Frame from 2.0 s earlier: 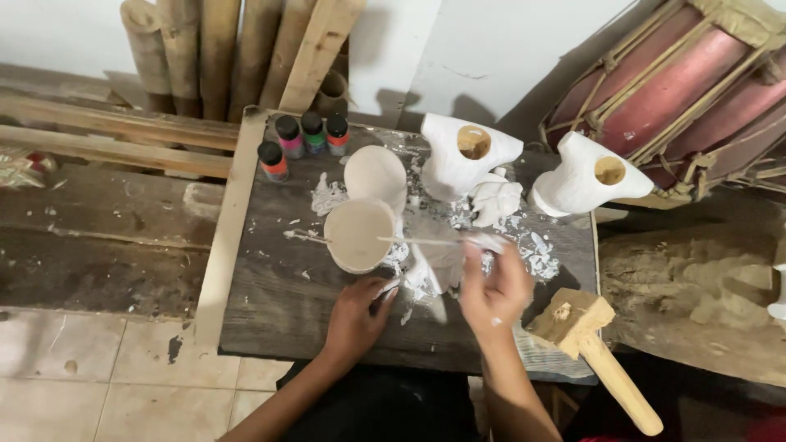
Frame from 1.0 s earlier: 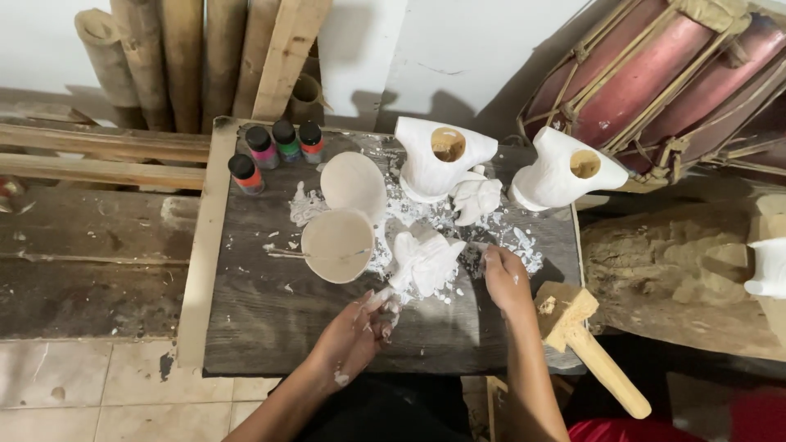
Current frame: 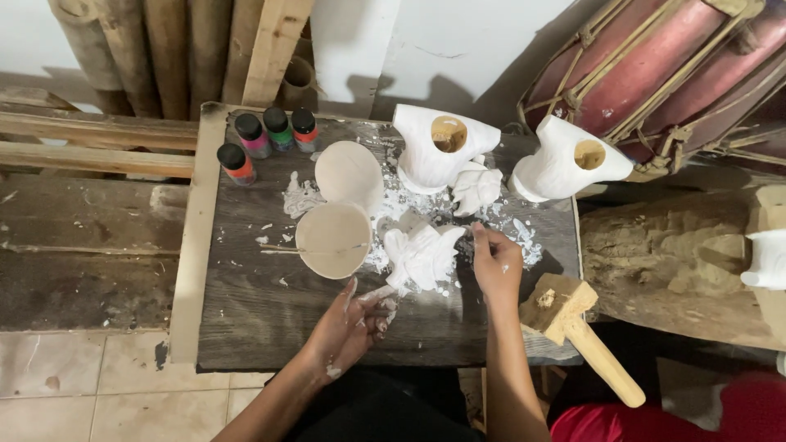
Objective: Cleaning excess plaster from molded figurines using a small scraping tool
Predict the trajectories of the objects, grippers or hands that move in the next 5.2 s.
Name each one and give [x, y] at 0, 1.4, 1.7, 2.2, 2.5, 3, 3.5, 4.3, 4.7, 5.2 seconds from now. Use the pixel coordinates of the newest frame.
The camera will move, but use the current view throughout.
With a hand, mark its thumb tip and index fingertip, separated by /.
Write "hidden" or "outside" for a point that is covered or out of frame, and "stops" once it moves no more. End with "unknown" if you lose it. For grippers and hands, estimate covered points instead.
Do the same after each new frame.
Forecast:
white plaster figurine head with crest: [421, 255] [447, 255] [454, 267] [466, 278] [473, 285] [477, 291] [471, 300] [454, 275] [440, 266] [436, 260]
left hand: [352, 278]/[398, 290] [355, 318]/[381, 292] [361, 346]/[388, 288] [381, 373]/[400, 308] [386, 376]/[405, 314] [375, 376]/[398, 310] [367, 367]/[386, 297] [370, 331]/[384, 285] [367, 312]/[385, 287] [367, 296]/[394, 278]
right hand: [478, 227]/[467, 230] [526, 266]/[504, 259] [528, 291]/[509, 280] [537, 309]/[532, 261] [548, 317]/[544, 258] [551, 309]/[547, 277] [532, 300]/[538, 295] [511, 256]/[515, 247] [487, 242]/[492, 236] [476, 233]/[481, 238]

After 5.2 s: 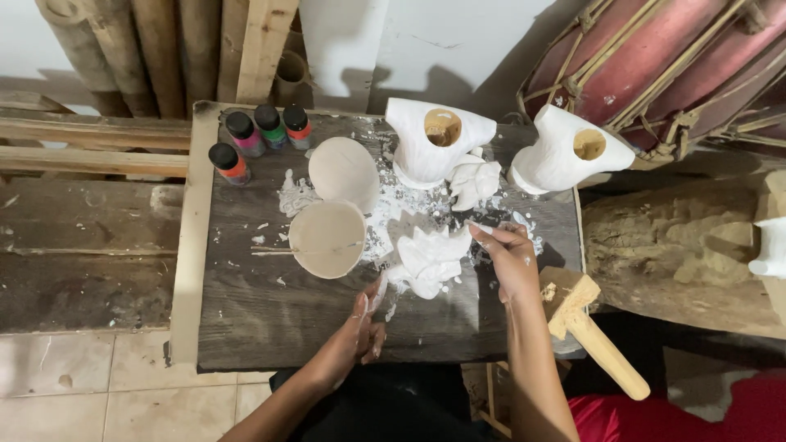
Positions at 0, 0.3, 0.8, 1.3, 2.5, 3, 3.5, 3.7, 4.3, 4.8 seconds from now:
thin plaster-coated scraping tool: [312, 250] [312, 250] [312, 250] [312, 250] [312, 250] [312, 250] [315, 251] [317, 245] [481, 244] [484, 248]
left hand: [362, 297]/[390, 276] [362, 292]/[390, 275] [356, 288]/[386, 280] [360, 299]/[382, 286] [446, 264]/[447, 263] [438, 281]/[431, 287] [406, 296]/[405, 292] [388, 292]/[400, 285] [381, 299]/[390, 290] [378, 297]/[387, 288]
right hand: [472, 228]/[478, 233] [473, 218]/[473, 222] [482, 217]/[470, 214] [501, 226]/[486, 219] [526, 238]/[507, 259] [380, 242]/[376, 226] [335, 244]/[340, 239] [344, 230]/[345, 237] [539, 241]/[538, 242] [534, 253]/[529, 259]

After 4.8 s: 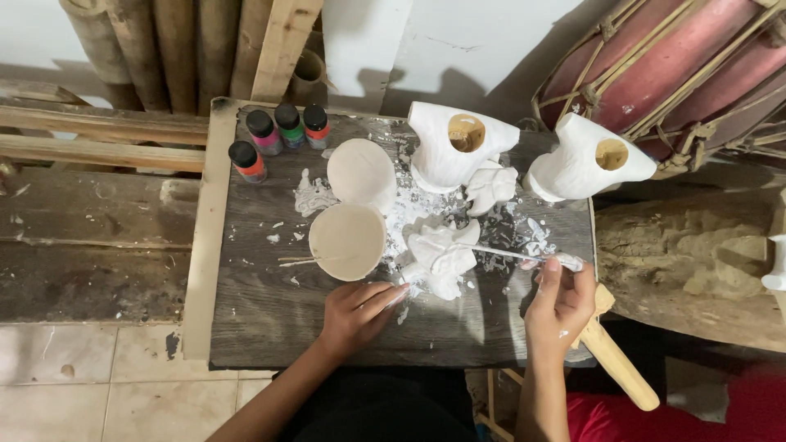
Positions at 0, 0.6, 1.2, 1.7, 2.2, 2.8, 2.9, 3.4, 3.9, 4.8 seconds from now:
thin plaster-coated scraping tool: [506, 253] [478, 249] [475, 273] [500, 268] [494, 283] [470, 282] [459, 281] [451, 283] [441, 278] [490, 295]
left hand: [396, 297]/[405, 289] [394, 295]/[406, 288] [396, 295]/[403, 286] [396, 294]/[404, 286] [399, 293]/[405, 287] [394, 285]/[394, 278] [393, 283]/[393, 277] [394, 284]/[396, 271] [397, 291]/[398, 273] [397, 294]/[401, 277]
right hand: [556, 260]/[551, 265] [511, 250]/[505, 252] [515, 277]/[511, 275] [541, 278]/[535, 277] [539, 292]/[531, 292] [505, 296]/[500, 295] [491, 296]/[487, 289] [483, 299]/[480, 299] [465, 289]/[463, 282] [527, 307]/[524, 317]

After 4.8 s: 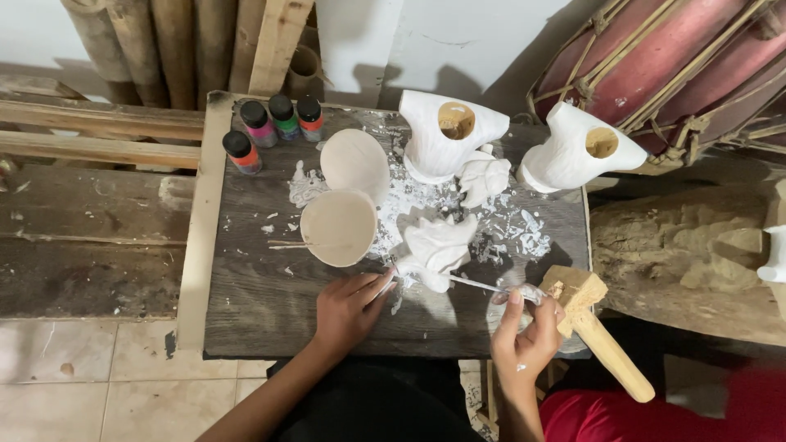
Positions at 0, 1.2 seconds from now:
right hand: [518, 296]/[516, 307] [517, 283]/[512, 277]

